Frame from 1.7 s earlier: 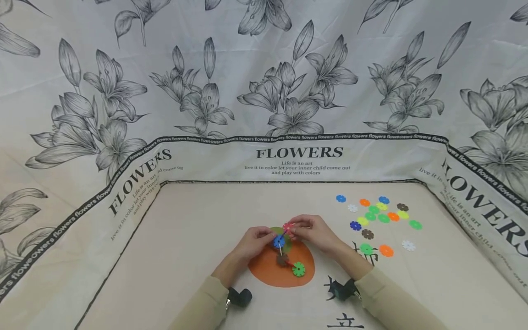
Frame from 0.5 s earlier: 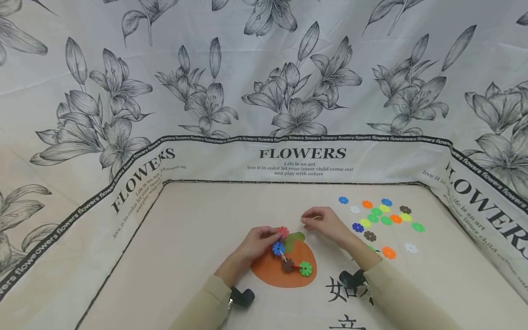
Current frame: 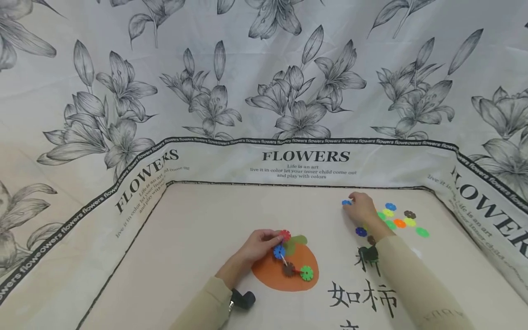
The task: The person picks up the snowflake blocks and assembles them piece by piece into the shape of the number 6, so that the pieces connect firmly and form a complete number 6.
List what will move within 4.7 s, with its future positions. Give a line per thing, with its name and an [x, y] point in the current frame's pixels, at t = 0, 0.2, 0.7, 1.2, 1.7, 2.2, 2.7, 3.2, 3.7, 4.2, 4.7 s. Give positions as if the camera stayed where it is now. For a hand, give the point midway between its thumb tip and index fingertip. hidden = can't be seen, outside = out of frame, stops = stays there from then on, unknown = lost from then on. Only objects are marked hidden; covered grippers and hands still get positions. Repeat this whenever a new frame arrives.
blue snowflake block: [346, 203] [346, 202] [346, 204] [329, 209] [317, 219] [302, 227] [293, 233] stops
right hand: [354, 201] [354, 202] [353, 202] [337, 210] [324, 221] [309, 226] [302, 230] [300, 231] [300, 231] [298, 231] [316, 227]

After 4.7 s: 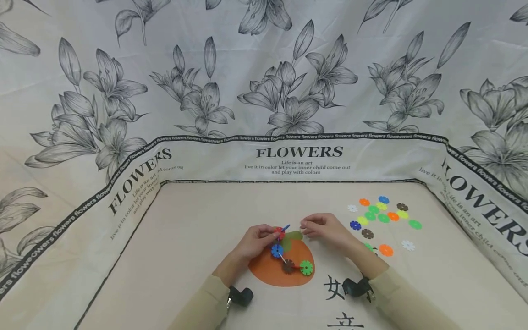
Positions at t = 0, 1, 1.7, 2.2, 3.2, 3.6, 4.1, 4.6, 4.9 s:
blue snowflake block: [285, 228] [286, 229] [286, 228] [286, 229] [285, 230] [284, 231] [285, 232] [278, 237] [277, 239]
dark blue snowflake block: [355, 225] [355, 225] [344, 222] [315, 221] [291, 224] [290, 224] [288, 224] [282, 229] [280, 230]
right hand: [310, 222] [363, 225] [352, 222] [323, 220] [302, 222] [301, 223] [298, 223] [291, 227] [290, 228]

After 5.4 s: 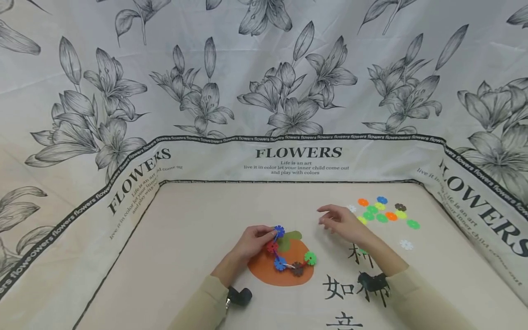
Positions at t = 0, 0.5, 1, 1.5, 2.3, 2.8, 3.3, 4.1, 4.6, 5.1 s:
yellow snowflake block: [362, 220] [362, 220] [361, 221] [349, 218] [308, 221] [294, 224] [289, 226] stops
right hand: [326, 215] [370, 217] [370, 220] [356, 216] [318, 220] [304, 226] [299, 228] [297, 230] stops

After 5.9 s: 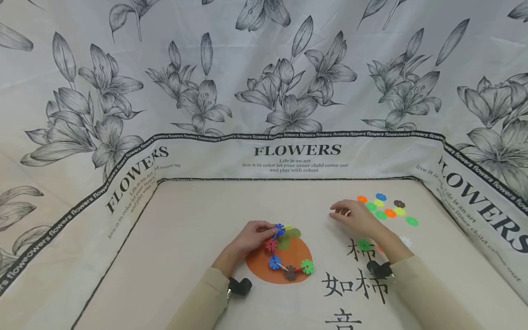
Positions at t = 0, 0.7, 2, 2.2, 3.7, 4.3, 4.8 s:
white snowflake block: [350, 205] [350, 206] [343, 209] [327, 212] [294, 226] stops
right hand: [338, 213] [359, 205] [351, 208] [334, 210] [302, 225] stops

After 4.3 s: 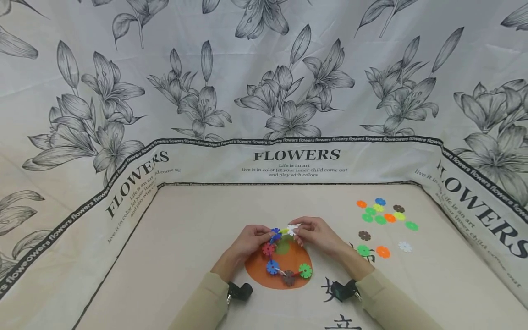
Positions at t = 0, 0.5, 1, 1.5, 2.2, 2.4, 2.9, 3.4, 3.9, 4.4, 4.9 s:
multicolored snowflake block chain: [272, 268] [272, 267] [270, 266] [279, 267] [285, 266] [284, 270] stops
blue snowflake block: [271, 242] [271, 242] [270, 241] [276, 244] [280, 256] [278, 262] stops
dark blue snowflake block: [276, 235] [275, 235] [274, 235] [278, 236] [276, 247] [274, 252] stops
yellow snowflake block: [285, 232] [284, 232] [284, 232] [285, 231] [278, 240] [275, 244] stops
white snowflake block: [292, 230] [292, 230] [291, 230] [291, 226] [279, 231] [278, 235] stops
brown snowflake block: [364, 236] [364, 236] [364, 236] [364, 236] [364, 236] [364, 236] [364, 235] [364, 235] [363, 234] [341, 226] [314, 226]
right hand: [300, 228] [299, 227] [298, 227] [299, 225] [289, 228] [287, 230] [334, 216] [374, 231] [373, 234] [349, 227] [320, 225]

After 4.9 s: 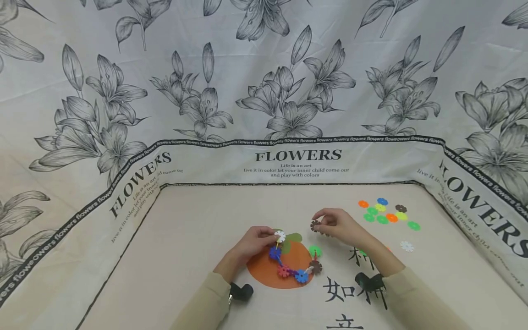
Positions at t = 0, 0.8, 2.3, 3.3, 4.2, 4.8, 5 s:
brown snowflake block: [315, 225] [290, 231] [285, 232] stops
green snowflake block: [362, 253] [362, 253] [362, 253] [362, 253] [362, 253] [361, 245] [350, 237]
right hand: [321, 225] [298, 227] [291, 231] [291, 229] [367, 238] [369, 244] [358, 237]

